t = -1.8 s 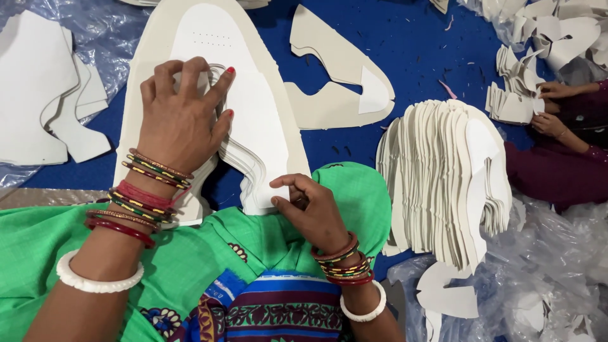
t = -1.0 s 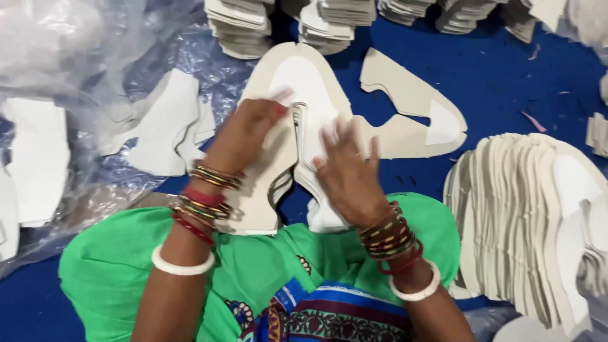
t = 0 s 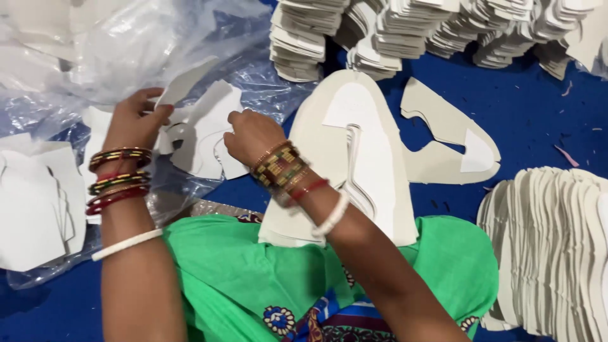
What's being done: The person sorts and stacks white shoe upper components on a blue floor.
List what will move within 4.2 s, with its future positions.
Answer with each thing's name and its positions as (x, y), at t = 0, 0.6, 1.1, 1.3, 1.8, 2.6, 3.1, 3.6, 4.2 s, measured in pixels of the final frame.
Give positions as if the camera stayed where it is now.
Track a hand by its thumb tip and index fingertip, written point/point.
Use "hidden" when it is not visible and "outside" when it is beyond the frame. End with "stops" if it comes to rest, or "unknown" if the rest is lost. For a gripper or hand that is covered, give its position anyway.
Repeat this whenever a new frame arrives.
white shoe side panel: (183, 84) (212, 113) (238, 123) (236, 119) (350, 66) (228, 97) (322, 139) (288, 155) (305, 174)
left hand: (168, 109)/(163, 94) (198, 138)/(207, 122) (204, 181)/(233, 132) (211, 174)/(230, 130) (177, 158)/(187, 112) (213, 120)/(205, 104) (298, 196)/(310, 167) (276, 154)/(267, 120) (297, 166)/(303, 145)
right hand: (225, 134)/(230, 119) (235, 121)/(229, 126) (218, 199)/(246, 135) (232, 208)/(242, 155) (403, 61)/(393, 53) (293, 208)/(305, 170) (320, 197)/(329, 154) (355, 169)/(361, 133) (349, 159)/(352, 129)

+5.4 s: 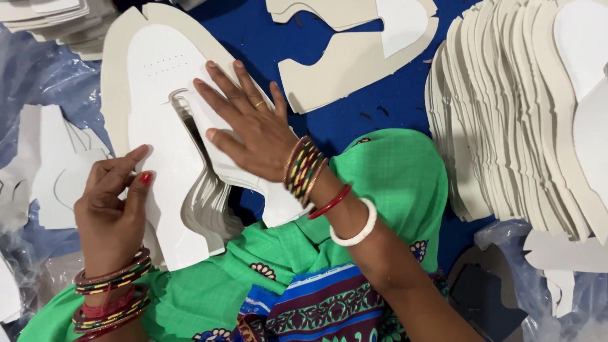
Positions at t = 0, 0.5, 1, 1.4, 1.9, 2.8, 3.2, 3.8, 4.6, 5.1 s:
white shoe side panel: (169, 176) (164, 199) (159, 199) (164, 199) (161, 198) (166, 201) (186, 178) (186, 178) hidden hidden
beige shoe upper with white toe patch: (359, 40) (359, 40) (359, 40) (359, 40) (359, 40) (359, 40) (359, 40) (364, 20) (112, 269) (176, 149)
left hand: (150, 175)/(143, 147) (150, 174)/(146, 147) (178, 251)/(172, 223) (172, 249)/(171, 228) (176, 247)/(169, 235) (201, 232)/(179, 238) (240, 183)/(164, 141) (218, 162)/(172, 125) outside (111, 192)/(50, 183)
right hand: (215, 136)/(201, 80) (186, 159)/(156, 107) (174, 145)/(134, 96) (172, 140)/(129, 94) (171, 143)/(127, 95) (177, 140)/(133, 97) (177, 121)/(155, 80) (385, 42)/(428, 53) (249, 110)/outside (199, 92)/(177, 28)

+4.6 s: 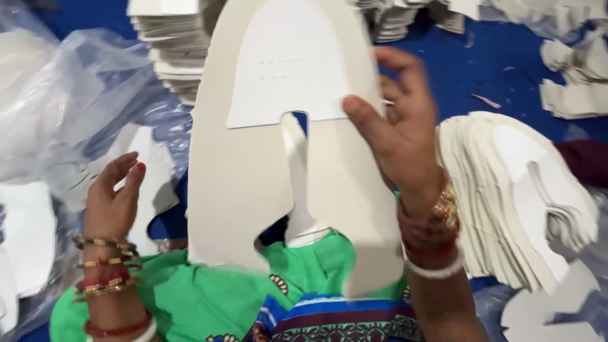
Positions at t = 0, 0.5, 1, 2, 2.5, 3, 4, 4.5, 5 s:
beige shoe upper with white toe patch: (290, 143) (254, 163) (263, 152) stops
white shoe side panel: hidden (145, 170) (153, 181) (179, 215) (156, 197) (210, 178) (288, 163) stops
left hand: (138, 169)/(133, 156) (169, 204)/(130, 187) (134, 173)/(122, 169) (181, 207)/(169, 203) (130, 197)/(138, 196) (151, 165)/(165, 134) (257, 145)/(269, 126) stops
right hand: (347, 103)/(373, 58) (279, 134)/(281, 100) (165, 238)/(163, 179) (214, 237)/(210, 216) (206, 251)/(202, 226) (228, 195)/(230, 180) (299, 164)/(308, 141) stops

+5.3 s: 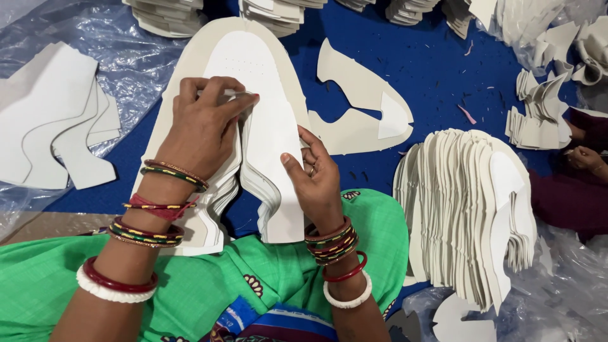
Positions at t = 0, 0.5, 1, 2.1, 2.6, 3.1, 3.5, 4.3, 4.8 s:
left hand: (233, 120)/(258, 102) (258, 153)/(256, 103) (255, 148)/(247, 100) (248, 139)/(251, 101) (16, 69)/(10, 64) (17, 103)/outside outside (36, 129)/(36, 126) (62, 160)/(39, 133)
right hand: (283, 157)/(295, 127) (280, 154)/(293, 124) (295, 222)/(288, 204) (253, 205)/(280, 148) (245, 159)/(261, 107) (242, 158)/(262, 104) (5, 194)/outside (105, 147)/(62, 113) (97, 117)/(82, 107)

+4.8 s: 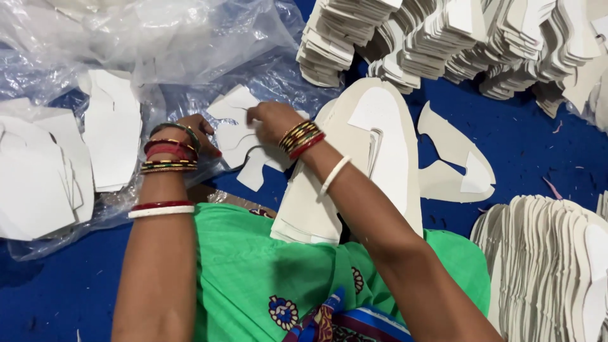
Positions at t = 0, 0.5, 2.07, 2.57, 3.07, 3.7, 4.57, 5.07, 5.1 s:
white shoe side panel: (242, 119) (270, 81) (194, 162) stops
white shoe side panel: hidden hidden hidden (371, 157) (297, 168) (313, 172) (317, 174) (316, 180) (319, 179)
left hand: (215, 155)/(205, 134) (210, 159)/(201, 139) (116, 146)/(97, 105) (336, 183)/(327, 132) (301, 149)/(300, 138) (324, 155)/(319, 133) (327, 157)/(326, 148) (331, 162)/(326, 142) (334, 166)/(329, 144)
right hand: (256, 128)/(248, 120) (273, 90)/(278, 89) (216, 177)/(194, 155) (383, 178)/(384, 153) (370, 160)/(377, 133) (376, 168)/(381, 141) (375, 167)/(380, 141) (343, 160)/(347, 130) (342, 159)/(347, 128)

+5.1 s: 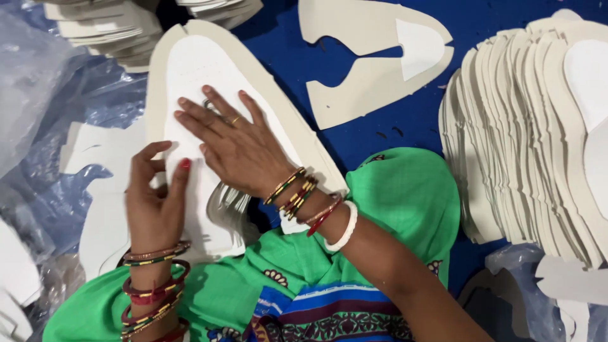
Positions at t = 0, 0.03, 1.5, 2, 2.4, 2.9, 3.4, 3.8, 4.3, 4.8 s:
white shoe side panel: (103, 228) (103, 228) (103, 228) (103, 228) (103, 228) (92, 232) (98, 228) (13, 280) stops
white shoe side panel: (198, 185) (198, 184) (184, 171) (200, 170) (200, 170) (200, 170) hidden hidden hidden hidden
beige shoe upper with white toe patch: (375, 57) (375, 57) (375, 57) (382, 48) (397, 40) (358, 43) (184, 195) (205, 191) stops
white shoe side panel: hidden hidden hidden hidden hidden (64, 171) (64, 171) (59, 145) (39, 96) (35, 217)
left hand: (185, 165)/(166, 144) (188, 170)/(169, 147) (207, 227)/(183, 221) (238, 189)/(185, 138) (223, 152)/(180, 109) (90, 175)/(76, 169) (117, 183)/(97, 178) (34, 157)/(70, 152) (95, 146)/(98, 137) (103, 240)/(67, 164)
right hand: (205, 148)/(177, 113) (204, 146)/(175, 112) (203, 125)/(164, 95) (388, 68)/(439, 69) (415, 51)/(434, 42) (440, 106)/outside (129, 159)/(92, 126) (104, 186)/(85, 156) outside (164, 280)/(119, 273)

